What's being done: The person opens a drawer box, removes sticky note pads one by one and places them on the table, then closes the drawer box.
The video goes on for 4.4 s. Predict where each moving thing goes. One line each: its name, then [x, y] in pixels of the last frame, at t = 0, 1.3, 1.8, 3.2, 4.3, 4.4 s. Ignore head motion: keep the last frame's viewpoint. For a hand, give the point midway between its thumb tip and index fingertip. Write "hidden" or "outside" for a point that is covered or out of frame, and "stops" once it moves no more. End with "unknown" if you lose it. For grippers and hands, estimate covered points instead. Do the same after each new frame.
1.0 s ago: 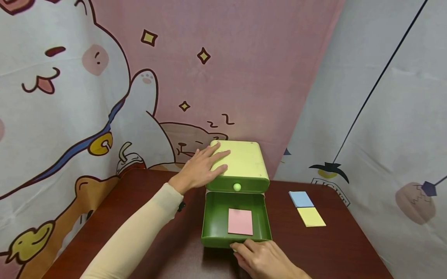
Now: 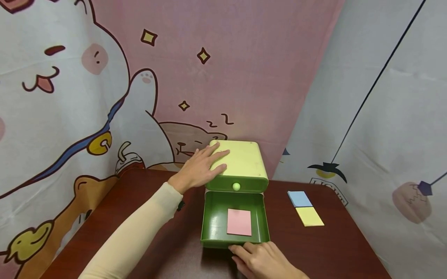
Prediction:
right hand: [236, 256] [239, 235] [242, 220] [236, 224] stops

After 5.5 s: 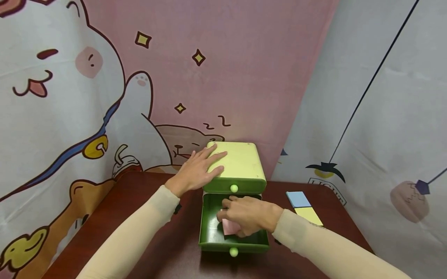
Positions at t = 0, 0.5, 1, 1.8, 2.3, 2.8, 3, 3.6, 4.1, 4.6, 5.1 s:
pink sticky note pad: [233, 225] [233, 223] [235, 221] [237, 215] [241, 215] [248, 213] [251, 213] [262, 214] [269, 216] [277, 217] [288, 219]
right hand: [234, 230] [235, 225] [237, 223] [237, 222] [241, 220] [247, 216] [252, 214] [263, 213] [269, 216] [278, 216] [287, 218]

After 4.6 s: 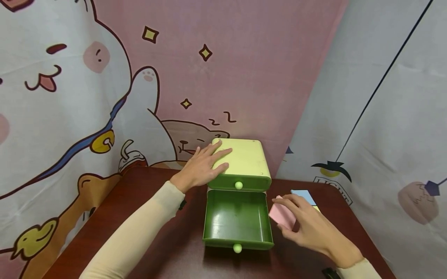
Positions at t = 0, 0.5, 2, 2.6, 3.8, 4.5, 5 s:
pink sticky note pad: [282, 215] [294, 218] [317, 222] [322, 223] [314, 228] [325, 234] [325, 234]
right hand: [283, 214] [292, 216] [321, 223] [328, 226] [322, 234] [317, 227] [313, 222]

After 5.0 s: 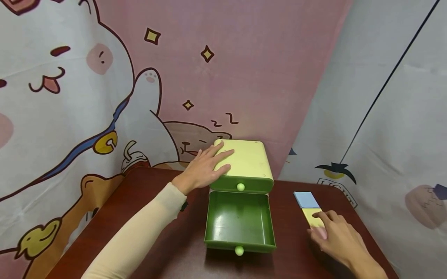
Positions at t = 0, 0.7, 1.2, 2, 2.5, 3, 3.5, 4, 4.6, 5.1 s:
right hand: [317, 225] [307, 220] [297, 220] [287, 222] [279, 225] [267, 237] [255, 249] [246, 255] [239, 265] [239, 266]

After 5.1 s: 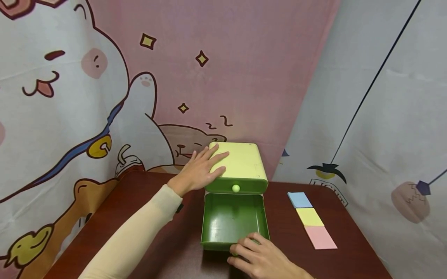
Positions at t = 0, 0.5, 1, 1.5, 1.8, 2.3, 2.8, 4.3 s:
green plastic drawer with round knob: [235, 225] [235, 224] [235, 225] [236, 224] [236, 223] [236, 220] [236, 216] [235, 206]
right hand: [236, 265] [236, 265] [237, 265] [236, 265] [237, 257] [239, 247] [238, 240] [239, 219]

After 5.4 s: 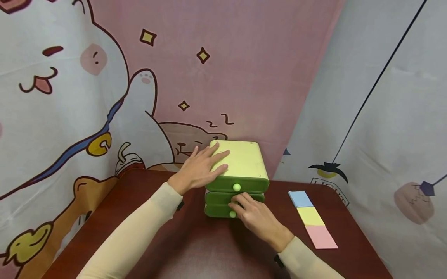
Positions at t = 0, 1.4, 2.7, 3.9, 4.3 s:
right hand: [237, 209] [237, 209] [237, 217] [240, 216] [240, 218]

